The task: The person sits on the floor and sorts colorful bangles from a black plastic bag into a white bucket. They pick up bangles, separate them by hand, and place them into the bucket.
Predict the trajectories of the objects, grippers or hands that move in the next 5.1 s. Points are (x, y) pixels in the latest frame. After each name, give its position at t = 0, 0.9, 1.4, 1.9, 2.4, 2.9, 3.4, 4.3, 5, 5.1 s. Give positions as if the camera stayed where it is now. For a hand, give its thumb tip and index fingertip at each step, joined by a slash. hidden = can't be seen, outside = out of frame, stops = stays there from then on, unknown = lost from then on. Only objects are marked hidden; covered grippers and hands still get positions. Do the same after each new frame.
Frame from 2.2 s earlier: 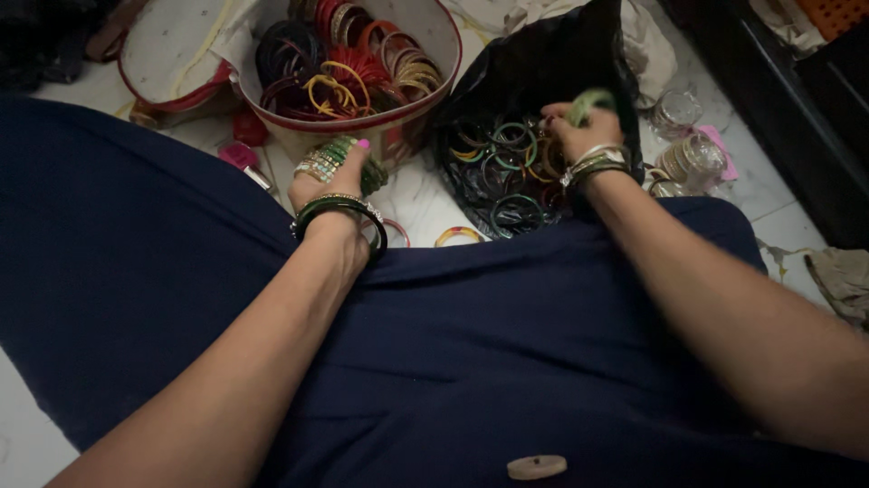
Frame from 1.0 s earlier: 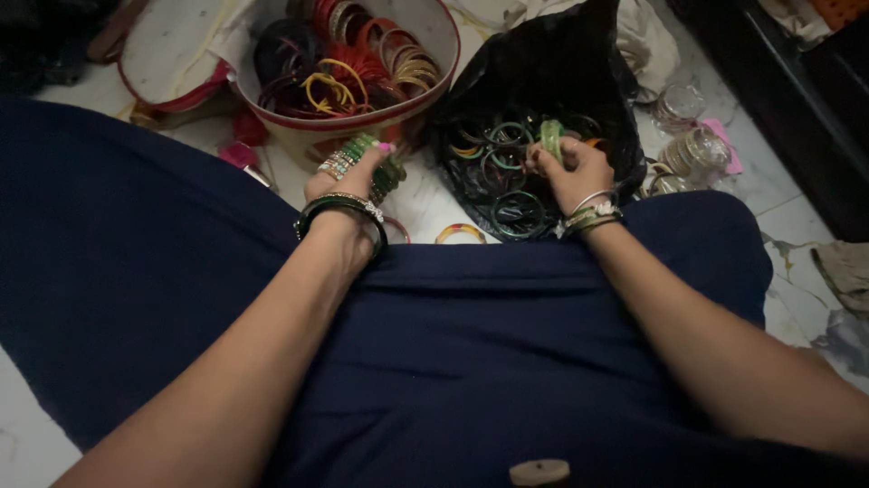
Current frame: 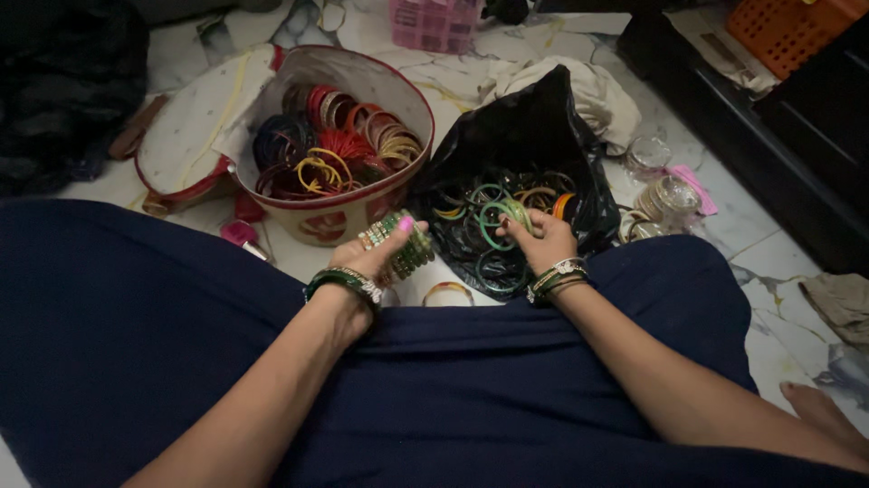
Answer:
stack of green and gold bangles: (402, 244) (365, 87) (380, 100) (383, 121) (387, 151) stops
bunch of light green bangles: (513, 217) (511, 218) (509, 219) (506, 224) (507, 226) (467, 252) (416, 270) (407, 268) (480, 289) (480, 294)
bunch of orange bangles: (562, 206) (562, 206) (562, 206) (562, 206) (562, 206) (562, 206) (562, 206) (602, 217) (579, 198) (572, 212)
black plastic bag: (519, 183) (519, 183) (519, 183) (519, 183) (519, 183) (519, 183) (519, 183) (516, 221) (498, 235) (494, 237)
left hand: (402, 222)/(416, 231) (350, 96)/(347, 87) (384, 126)/(381, 110) (410, 146)/(404, 133) (457, 157)/(436, 154) (464, 252)/(468, 256) (411, 239)/(419, 246) (412, 246)/(422, 250) (490, 315)/(490, 292) (489, 322)/(490, 300)
right hand: (509, 223)/(503, 218) (505, 221)/(501, 218) (503, 223)/(499, 219) (499, 228)/(496, 224) (505, 247)/(496, 231) (475, 281)/(467, 261) (545, 265)/(538, 253) (602, 223)/(613, 228) (579, 217)/(590, 208) (568, 224)/(581, 212)

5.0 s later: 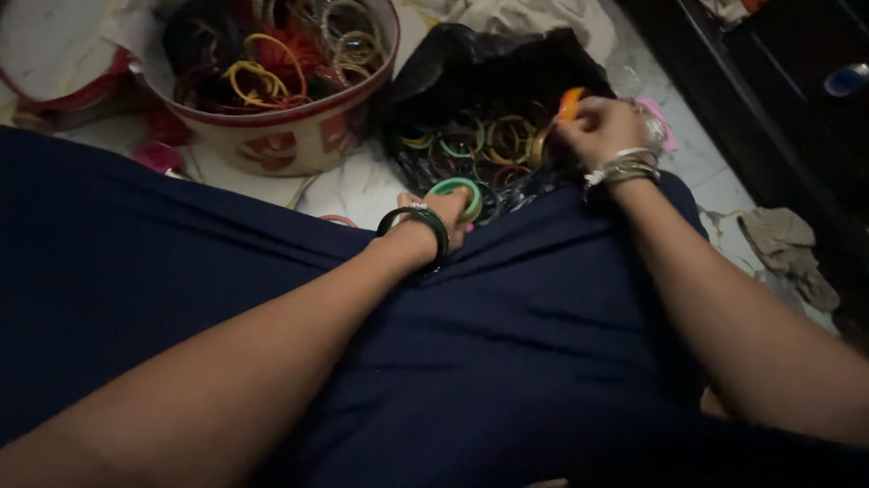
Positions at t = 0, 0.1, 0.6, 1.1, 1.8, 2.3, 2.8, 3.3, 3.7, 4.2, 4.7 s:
bunch of light green bangles: (458, 199) (457, 205) (456, 207) (434, 274) (406, 216) (406, 222) (402, 231) (400, 229) (406, 231) (396, 203) (396, 203)
bunch of orange bangles: (569, 104) (558, 121) (554, 136) (497, 209) (458, 190) (451, 222) (438, 216) stops
black plastic bag: (494, 119) (491, 119) (538, 113) stops
yellow and red bangle: (427, 225) (427, 225) (427, 225) (427, 225) (427, 225) (427, 225) (427, 225) (427, 225) (402, 181) (410, 163) (414, 96)
thick tan bangle: hidden hidden hidden (567, 143) (567, 143) (567, 143) (560, 156) (482, 165) (478, 155) stops
left hand: (466, 226)/(467, 204) (465, 233)/(467, 212) (454, 229)/(454, 202) (424, 293)/(425, 268) (433, 238)/(412, 230) (405, 246)/(393, 236) (378, 232)/(386, 233) (392, 245)/(389, 231) (396, 244)/(392, 231) (424, 180)/(393, 165) (427, 115)/(413, 98)
right hand: (565, 127)/(577, 118) (552, 136)/(566, 124) (527, 147)/(552, 144) (485, 228)/(495, 207) (439, 209)/(462, 198) (453, 213)/(460, 200) (549, 152)/(594, 151) (493, 177)/(500, 158) (418, 211)/(415, 200) (432, 189)/(426, 174) (435, 170)/(442, 137)

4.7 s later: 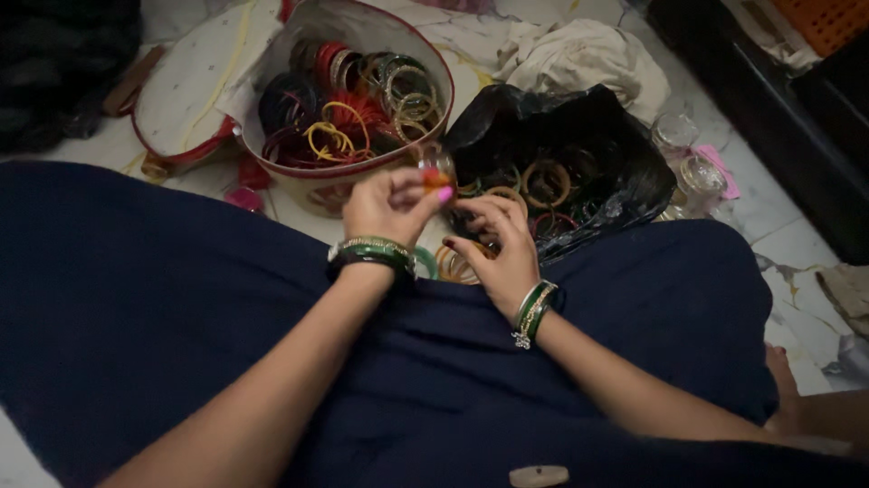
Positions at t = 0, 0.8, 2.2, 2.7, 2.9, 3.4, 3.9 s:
yellow and red bangle: (434, 171) hidden (339, 62) stops
mint green bangle: hidden hidden hidden (523, 179) (520, 178) (547, 182) (550, 180)
thin yellow bangle: (464, 195) (464, 195) hidden hidden (483, 205) (501, 200) (497, 218)
left hand: (445, 192)/(433, 176) (335, 62)/(332, 60) (469, 177)/(479, 145) (443, 214)/(452, 195) (473, 213)/(466, 202) (495, 203)/(496, 197) (491, 208)/(487, 197)
right hand: (454, 241)/(460, 210) (471, 220)/(459, 216) (485, 198)/(504, 185) (528, 200)/(531, 195) (547, 187)/(543, 182) (555, 188)/(553, 184) (560, 185)/(559, 181)

